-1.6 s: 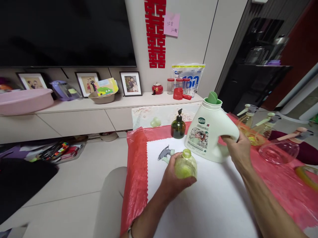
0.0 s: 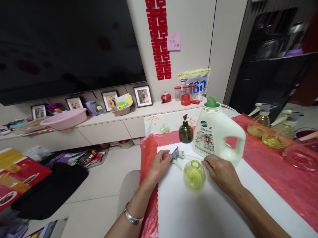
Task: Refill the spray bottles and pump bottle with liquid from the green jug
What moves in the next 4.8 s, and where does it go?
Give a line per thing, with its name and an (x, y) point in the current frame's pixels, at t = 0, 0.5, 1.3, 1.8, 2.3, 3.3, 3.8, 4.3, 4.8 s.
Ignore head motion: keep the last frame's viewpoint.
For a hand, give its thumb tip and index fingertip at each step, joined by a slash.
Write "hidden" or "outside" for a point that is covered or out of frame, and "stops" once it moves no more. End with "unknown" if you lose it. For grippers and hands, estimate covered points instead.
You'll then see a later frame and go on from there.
grey trigger spray head: (176, 155) (166, 145) (173, 144) (188, 155) (192, 157) stops
left hand: (173, 154)/(170, 151) (169, 144)/(166, 140) (176, 147)/(172, 139) (190, 158)/(190, 153) (193, 160)/(188, 147) (193, 166)/(189, 158) (198, 172)/(192, 161) (199, 168)/(195, 158) (195, 165)/(192, 157)
right hand: (204, 160)/(206, 165) (208, 162)/(206, 163) (220, 155)/(215, 154) (206, 161)/(202, 158) (200, 164)/(197, 165) (197, 165)/(195, 165) (199, 168)/(196, 166) (201, 165)/(200, 169) (200, 167)/(195, 162)

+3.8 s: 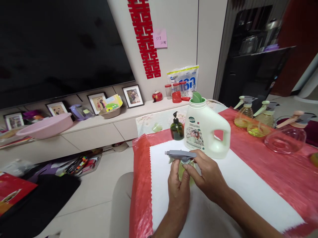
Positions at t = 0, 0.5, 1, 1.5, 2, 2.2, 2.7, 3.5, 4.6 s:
grey trigger spray head: (181, 155) (182, 155) (182, 155) (182, 153) (183, 153) (182, 152) (183, 153) (184, 151) (191, 155)
left hand: (188, 167)/(183, 157) (188, 163)/(186, 154) (185, 161)/(183, 154) (183, 161)/(183, 155) (187, 164)/(185, 155) (186, 161)/(185, 156) (183, 162)/(185, 156) (187, 161)/(184, 154) (184, 161)/(182, 156)
right hand: (188, 163)/(186, 162) (190, 160)/(190, 165) (189, 162)/(185, 158) (191, 161)/(182, 158) (192, 165)/(187, 162) (192, 163)/(187, 161) (188, 161)/(183, 159) (200, 160)/(195, 158) (188, 162)/(185, 154)

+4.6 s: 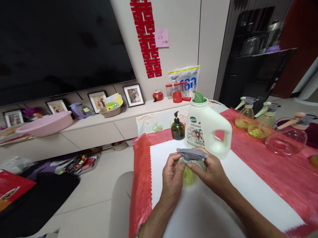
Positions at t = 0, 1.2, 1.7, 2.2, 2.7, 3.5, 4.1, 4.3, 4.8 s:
grey trigger spray head: (192, 155) (189, 161) (185, 159) (183, 158) (184, 155) stops
left hand: (185, 161)/(183, 156) (191, 164)/(186, 156) (191, 162)/(189, 154) (186, 162)/(185, 155) (182, 160)/(182, 153) (184, 161)/(181, 152) (193, 168)/(187, 154) stops
right hand: (189, 161)/(186, 154) (190, 172)/(180, 154) (193, 160)/(185, 153) (189, 161)/(187, 158) (187, 163)/(190, 160) (187, 161)/(191, 162) (186, 162)/(191, 163) (185, 162)/(190, 159) (186, 163)/(189, 159)

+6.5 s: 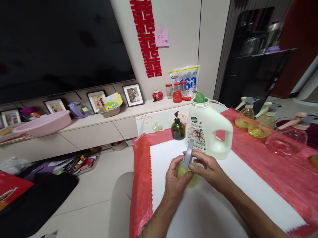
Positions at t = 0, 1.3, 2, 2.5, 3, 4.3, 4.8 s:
clear yellow-green spray bottle: (188, 174) (188, 174) (188, 174) (188, 171) hidden (195, 175) (198, 179)
grey trigger spray head: (188, 155) (188, 153) (188, 153) (190, 152) (196, 151) (204, 156) (204, 160)
left hand: (192, 170)/(186, 157) (192, 171)/(185, 158) (192, 170)/(185, 157) (199, 179)/(186, 156) unknown
right hand: (188, 165)/(185, 160) (187, 167)/(182, 155) (188, 167)/(183, 156) (188, 166)/(183, 154) (190, 160)/(188, 157) (192, 166)/(204, 137) (200, 162)/(200, 159)

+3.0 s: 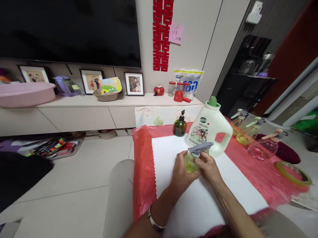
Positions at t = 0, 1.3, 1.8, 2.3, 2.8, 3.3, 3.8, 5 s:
clear yellow-green spray bottle: hidden (196, 167) (201, 169) (216, 177) (222, 173) (214, 166) (231, 166) (235, 125)
grey trigger spray head: (200, 148) (209, 152) (213, 155) (227, 164) (237, 160) (231, 157) (240, 157) (231, 118)
right hand: (194, 154)/(191, 152) (201, 159)/(208, 137) (211, 155)/(208, 154) (223, 163)/(232, 171) (232, 158)/(234, 166) (223, 161)/(225, 159) (234, 162)/(236, 158) (225, 118)/(229, 119)

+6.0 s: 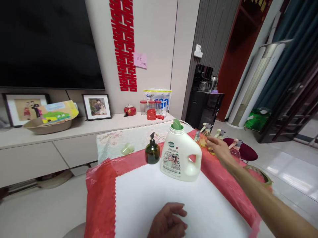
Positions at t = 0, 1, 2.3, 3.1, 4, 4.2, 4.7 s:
dark green pump bottle: (153, 153) (153, 154) (154, 189) (153, 190) (154, 190) (154, 190) (156, 187)
black pump head: (152, 138) (152, 138) (152, 173) (149, 174) (150, 177) (150, 176) (166, 164)
right hand: (205, 139)/(205, 139) (207, 177)/(206, 173) (206, 183)/(206, 179) (149, 182)/(157, 156) (146, 184)/(155, 155) (149, 182)/(153, 156) (161, 172)/(171, 142)

